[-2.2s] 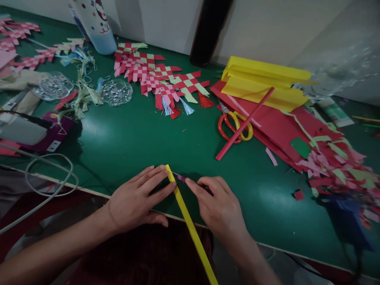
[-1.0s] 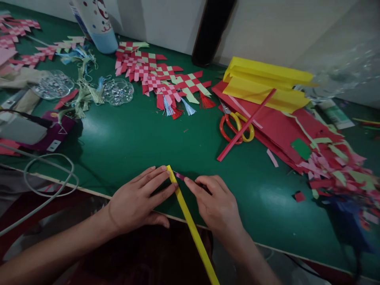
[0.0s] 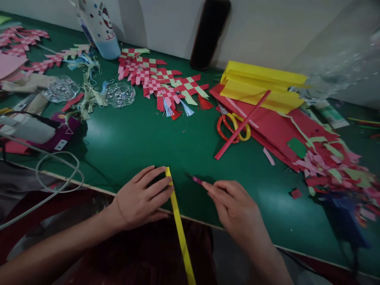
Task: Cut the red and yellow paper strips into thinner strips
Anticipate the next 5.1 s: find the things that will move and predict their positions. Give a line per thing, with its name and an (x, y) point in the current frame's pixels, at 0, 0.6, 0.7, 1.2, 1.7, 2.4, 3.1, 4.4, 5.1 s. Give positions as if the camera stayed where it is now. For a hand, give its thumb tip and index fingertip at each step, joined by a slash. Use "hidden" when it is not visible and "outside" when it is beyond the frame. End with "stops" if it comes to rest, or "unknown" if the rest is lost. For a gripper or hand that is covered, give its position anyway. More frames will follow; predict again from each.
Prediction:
purple craft knife: (209, 187) (236, 200) (243, 200) (270, 209) (207, 197) (211, 225) (211, 216) (215, 202) (228, 189)
folded yellow paper strip: (179, 225) (181, 241) (181, 243) (163, 136) (159, 159) (160, 166) (161, 166) (160, 165) (150, 177)
left hand: (171, 214)/(173, 189) (169, 208)/(180, 200) (169, 209)/(180, 202) (180, 182)/(175, 189) (175, 198)/(160, 210) (180, 215)/(186, 185) (176, 214)/(188, 196) (175, 217)/(186, 198) (182, 179)/(182, 179)
right hand: (214, 192)/(201, 183) (236, 202)/(230, 186) (244, 204)/(238, 188) (247, 214)/(244, 191) (191, 204)/(192, 211) (219, 234)/(208, 217) (216, 225)/(210, 210) (222, 203)/(211, 195) (226, 199)/(220, 183)

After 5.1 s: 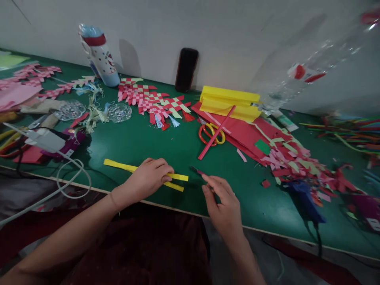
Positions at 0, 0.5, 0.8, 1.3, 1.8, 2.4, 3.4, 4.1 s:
folded yellow paper strip: (144, 174) (145, 175) (145, 175) (145, 175) (143, 175) (160, 175) (167, 217) (192, 188)
thin yellow paper strip: (147, 170) (155, 161) (171, 172) (179, 174) (212, 150) (208, 161) stops
left hand: (171, 174)/(171, 176) (182, 168)/(183, 168) (170, 169)/(171, 172) (168, 178)/(167, 186) (150, 175)/(149, 178) (167, 174)/(167, 177) (183, 205)/(184, 201) (176, 210)/(177, 208)
right hand: (205, 186)/(200, 175) (197, 165)/(195, 167) (212, 166)/(212, 160) (191, 164)/(191, 176) (224, 145)/(234, 138) (209, 182)/(196, 174) (197, 185)/(189, 176) (217, 166)/(219, 175)

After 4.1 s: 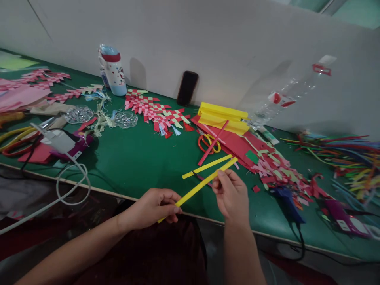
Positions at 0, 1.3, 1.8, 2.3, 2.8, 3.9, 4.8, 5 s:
folded yellow paper strip: (196, 189) (214, 194) (209, 198) (193, 200) (183, 203) (177, 183) (163, 172) (161, 175)
left hand: (182, 210)/(182, 209) (177, 218)/(169, 229) (197, 227)/(193, 218) (191, 205)/(183, 213) (185, 205)/(177, 218) (154, 217)/(168, 215) (177, 186)/(179, 186) (180, 186)/(179, 187)
right hand: (217, 170)/(219, 178) (224, 183)/(224, 193) (212, 186)/(214, 197) (198, 191)/(199, 198) (188, 192)/(190, 199) (175, 165)/(187, 171) (191, 194)/(188, 193) (196, 192)/(191, 194)

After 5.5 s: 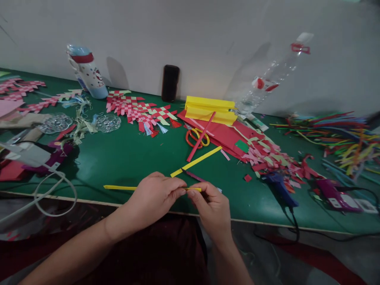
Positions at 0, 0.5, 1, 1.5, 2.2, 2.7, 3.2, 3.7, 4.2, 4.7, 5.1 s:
folded yellow paper strip: (152, 188) (146, 194) (143, 195) (143, 196) (155, 191) (162, 200) (159, 210) (159, 213) (157, 209) (158, 211) (184, 192)
left hand: (183, 189)/(183, 192) (179, 191)/(179, 198) (176, 191)/(176, 198) (176, 192)/(177, 200) (172, 189)/(174, 198) (181, 194)/(177, 201) (183, 196)/(180, 202) (185, 196)/(179, 202) (185, 194)/(178, 201) (184, 197)/(178, 203) (185, 193)/(183, 204)
right hand: (189, 188)/(189, 193) (185, 190)/(184, 197) (184, 189)/(184, 192) (180, 192)/(181, 196) (192, 190)/(191, 194) (189, 190)/(190, 192) (181, 188)/(181, 196) (190, 180)/(189, 190) (182, 184)/(183, 195) (186, 184)/(186, 193) (185, 185)/(187, 194)

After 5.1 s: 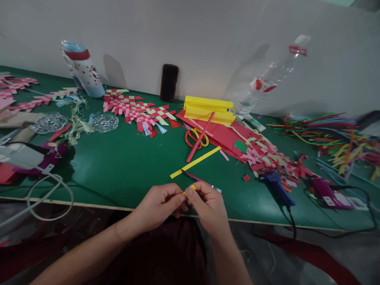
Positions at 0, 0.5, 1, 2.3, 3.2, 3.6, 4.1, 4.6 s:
purple craft knife: (201, 180) (201, 180) (201, 180) (201, 180) (198, 178) (210, 183) (204, 203) (196, 205)
folded yellow paper strip: (185, 194) (184, 193) (187, 196) (189, 192) (153, 171) stops
left hand: (187, 195)/(184, 206) (186, 196)/(181, 207) (188, 198)/(183, 209) (151, 191)/(147, 200) (172, 213)/(175, 191) (171, 214)/(174, 188) (172, 212)/(173, 187) (172, 212)/(172, 185)
right hand: (187, 187)/(188, 196) (183, 193)/(184, 194) (191, 187)/(186, 196) (233, 183)/(237, 196) (200, 182)/(200, 176) (213, 192)/(212, 188) (209, 214)/(202, 206) (204, 214)/(194, 207)

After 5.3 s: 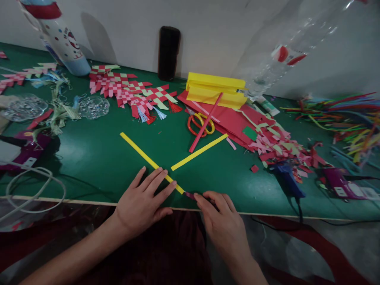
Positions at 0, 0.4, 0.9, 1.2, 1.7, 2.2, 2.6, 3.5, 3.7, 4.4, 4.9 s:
purple craft knife: (202, 199) (201, 197) (201, 193) (201, 193) (201, 192) (201, 191) (201, 190) (195, 191) (195, 189) (192, 188) (193, 187)
right hand: (205, 203)/(194, 194) (207, 200)/(195, 193) (205, 195)/(195, 190) (203, 195)/(193, 190) (203, 195)/(193, 190) (203, 194)/(193, 189) (204, 192)/(193, 188) (196, 194)/(187, 189) (198, 191)/(188, 187) (195, 189)/(185, 186) (196, 189)/(186, 185)

